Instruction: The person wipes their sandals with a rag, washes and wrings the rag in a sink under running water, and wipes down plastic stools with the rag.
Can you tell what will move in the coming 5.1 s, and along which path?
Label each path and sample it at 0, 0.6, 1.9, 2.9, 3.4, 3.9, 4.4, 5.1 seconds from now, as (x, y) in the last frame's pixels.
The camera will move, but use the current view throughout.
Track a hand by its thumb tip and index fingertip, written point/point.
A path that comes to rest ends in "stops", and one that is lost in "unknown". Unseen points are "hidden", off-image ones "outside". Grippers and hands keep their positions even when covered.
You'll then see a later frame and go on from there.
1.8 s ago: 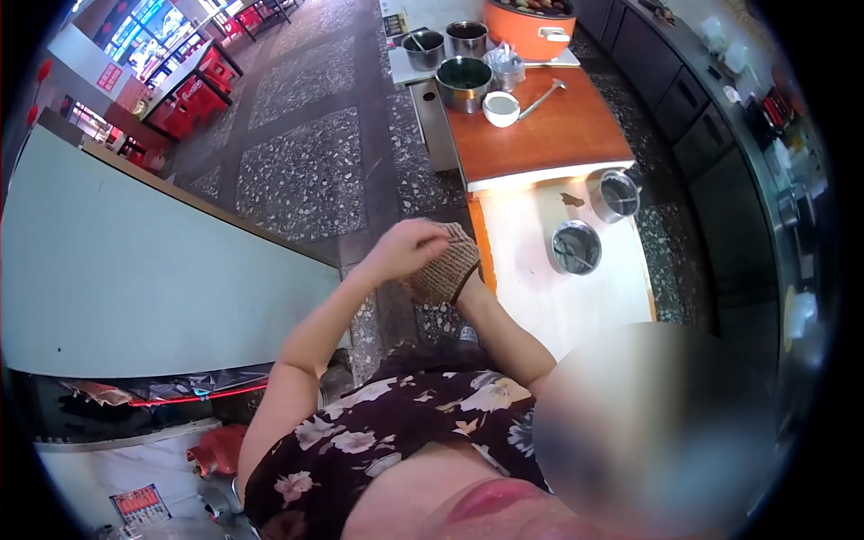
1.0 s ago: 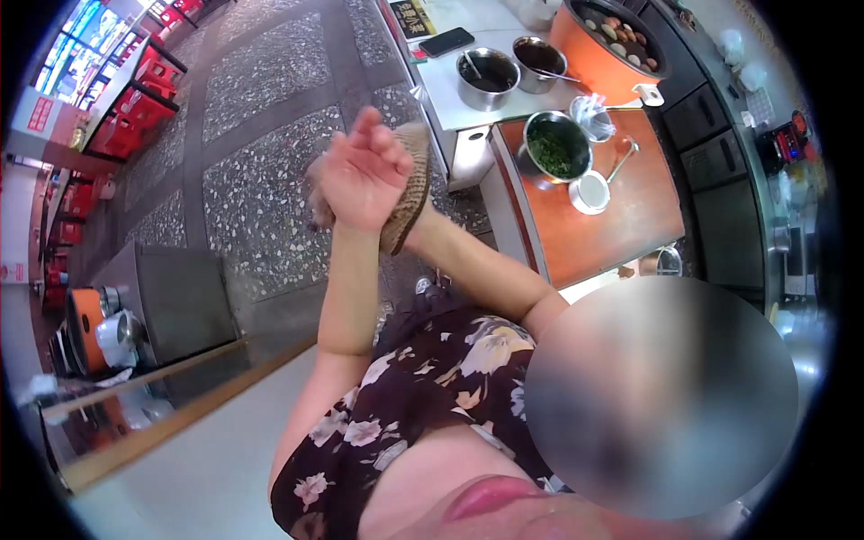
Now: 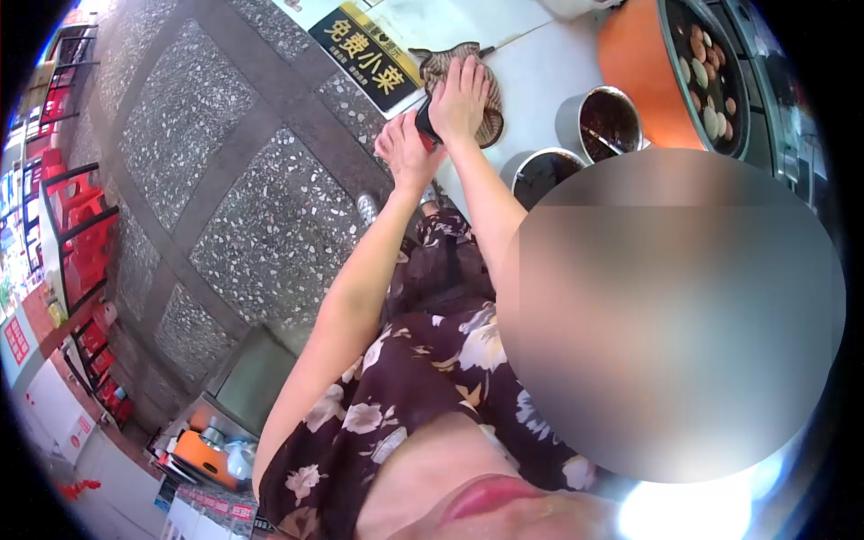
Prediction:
brown striped rag: (462, 89) (450, 132) (59, 131) (35, 169) (29, 167) (34, 179) (27, 150) (31, 170)
black smartphone with red charm: (431, 116) (457, 93) (64, 155) (26, 181) (18, 178) (29, 211) (45, 218) (39, 205)
left hand: (442, 144)/(414, 111) (445, 144)/(422, 97) (79, 153)/(81, 144) (39, 172)/(36, 181) (28, 169)/(27, 179) (38, 203)/(40, 215) (54, 212)/(55, 224) (45, 196)/(43, 202)
right hand: (442, 86)/(456, 62) (466, 133)/(458, 127) (57, 130)/(56, 123) (33, 173)/(34, 179) (27, 171)/(28, 176) (32, 180)/(35, 182) (24, 145)/(25, 150) (29, 165)/(29, 172)

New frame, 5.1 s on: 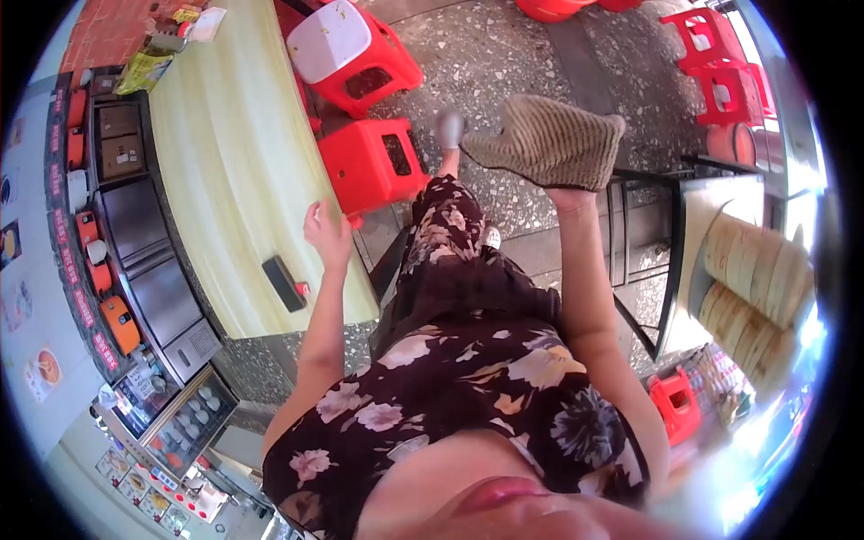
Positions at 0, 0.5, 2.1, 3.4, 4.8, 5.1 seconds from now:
brown striped rag: (551, 142) (461, 22) (375, 29) outside hidden outside
left hand: (342, 217)/(324, 198) (364, 69)/(359, 54) (356, 31)/(342, 27) outside outside outside
right hand: (602, 134)/(566, 113) (469, 11)/(448, 11) (368, 31)/(365, 29) outside unknown

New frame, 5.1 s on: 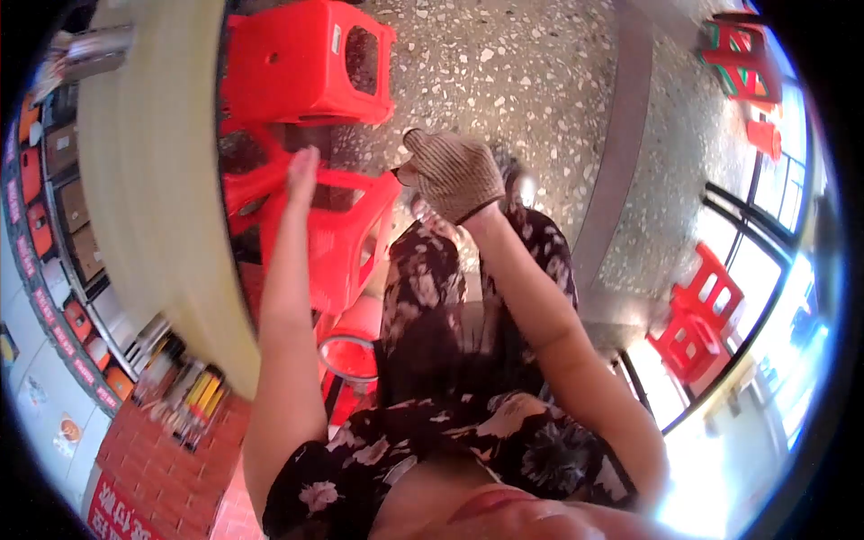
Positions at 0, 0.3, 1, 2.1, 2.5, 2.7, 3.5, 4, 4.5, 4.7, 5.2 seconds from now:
brown striped rag: (450, 173) (409, 94) (407, 85) (434, 95) (431, 85) (430, 91) (421, 68) (379, 8) outside outside (428, 77)
red plastic stool with label: (308, 63) (308, 63) (376, 88) (393, 75) (394, 74) (396, 74) (377, 74) (384, 70) (378, 58) (378, 63) (365, 87)
left hand: (313, 150)/(313, 149) (319, 102)/(324, 101) (363, 52)/(342, 36) (376, 46)/(357, 35) (380, 47)/(359, 36) (384, 48)/(359, 37) (359, 48)/(345, 33) (380, 54)/(356, 39) (376, 56)/(358, 39) (362, 69)/(358, 51) (320, 71)/(312, 52)
right hand: (415, 172)/(426, 157) (401, 86)/(390, 84) (394, 75)/(401, 70) (419, 96)/(417, 94) (416, 76)/(411, 78) (426, 78)/(424, 79) (404, 86)/(415, 68) (357, 14)/(352, 1) outside outside (427, 69)/(424, 62)

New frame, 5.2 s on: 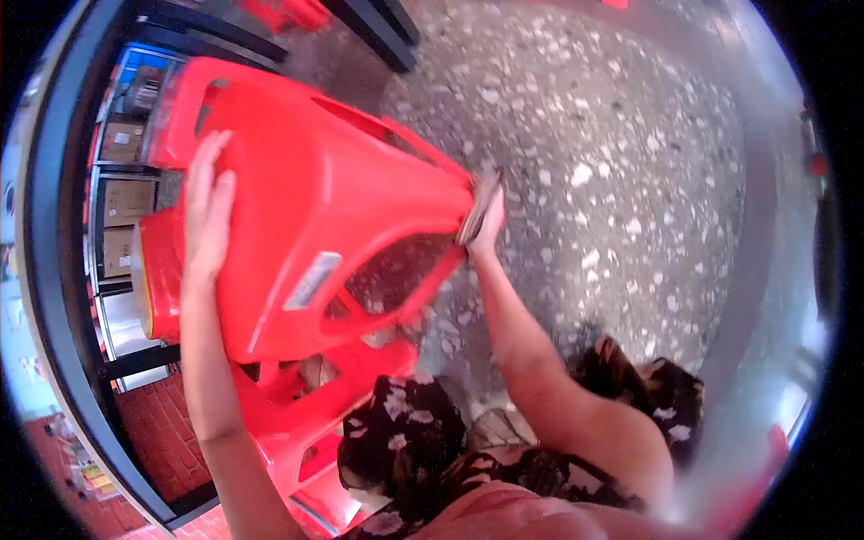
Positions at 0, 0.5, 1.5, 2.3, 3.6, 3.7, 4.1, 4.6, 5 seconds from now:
brown striped rag: (479, 207) (465, 183) (480, 218) (460, 236) (470, 225) (480, 168) (452, 212) (463, 242) (465, 133)
red plastic stool with label: (324, 216) (338, 226) (334, 248) (335, 242) (329, 249) (329, 243) (337, 197) (341, 204) (346, 191)
left hand: (226, 173)/(225, 135) (229, 163)/(229, 128) (230, 159)/(229, 134) (218, 156)/(219, 130) (225, 159)/(225, 132) (227, 157)/(226, 129) (245, 100)/(258, 68) (243, 122)/(244, 84) (260, 134)/(255, 94)
right hand: (478, 192)/(476, 179) (453, 176)/(452, 175) (466, 229)/(475, 213) (441, 250)/(457, 231) (449, 233)/(462, 220) (465, 190)/(467, 182) (399, 225)/(403, 196) (448, 273)/(455, 256) (448, 146)/(446, 138)

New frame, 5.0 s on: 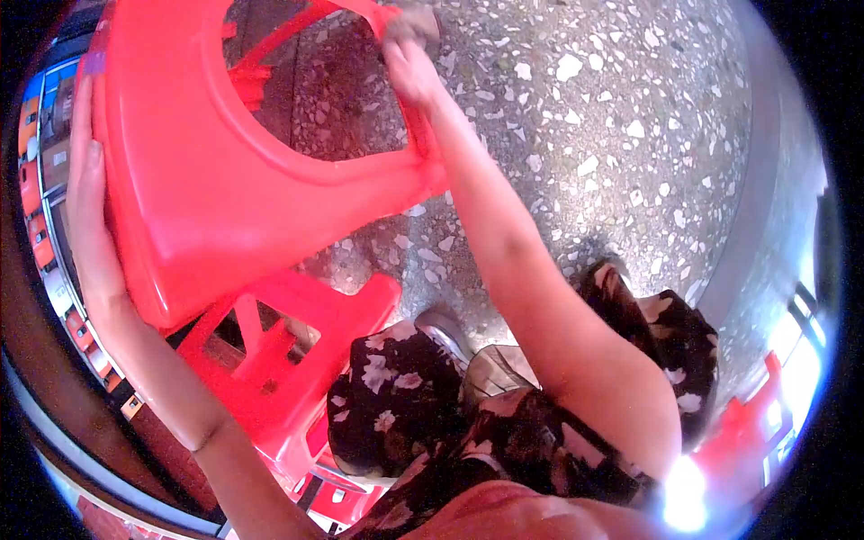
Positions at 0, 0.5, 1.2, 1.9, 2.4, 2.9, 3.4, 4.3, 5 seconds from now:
brown striped rag: (412, 26) (425, 55) (355, 21) outside (260, 239) (265, 206) (270, 178) (443, 127) (374, 7)
red plastic stool with label: (243, 148) (245, 144) (239, 148) (183, 163) (202, 184) (219, 203) (235, 219) (261, 221) (242, 188)
right hand: (391, 45)/(388, 36) (400, 70)/(396, 62) (374, 9)/outside (139, 77)/(150, 47) (268, 339)/(256, 299) unknown

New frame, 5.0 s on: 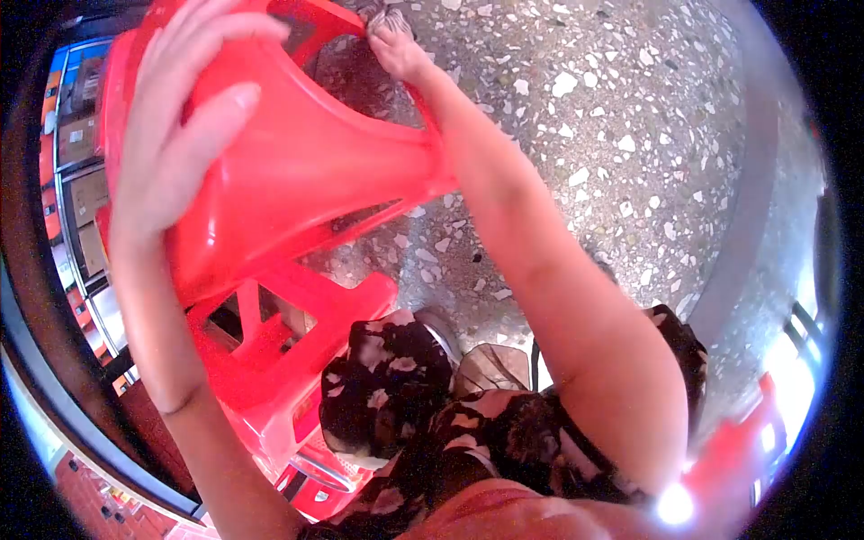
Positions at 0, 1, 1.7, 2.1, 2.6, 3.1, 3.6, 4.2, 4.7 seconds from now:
brown striped rag: (389, 23) (386, 34) (359, 198) (305, 40) (315, 29) (457, 133) (464, 116) (451, 131) (262, 108)
red plastic stool with label: (277, 142) (274, 83) (267, 155) (260, 174) (285, 183) (314, 226) (318, 210) (313, 200) (297, 246)
left hand: (254, 93)/(263, 37) (249, 128)/(249, 17) (162, 50)/(141, 40) (181, 47)/(150, 29) (179, 79)/(156, 31) (208, 254)/(172, 124) (209, 257)/(167, 119) (212, 248)/(166, 119) (192, 254)/(157, 155)
right hand: (378, 50)/(378, 47) (381, 47)/(386, 28) (353, 257)/(323, 226) (228, 147)/(244, 83) outside (461, 115)/(456, 112) (465, 139)/(465, 136) (459, 153)/(450, 125) (212, 163)/(211, 108)

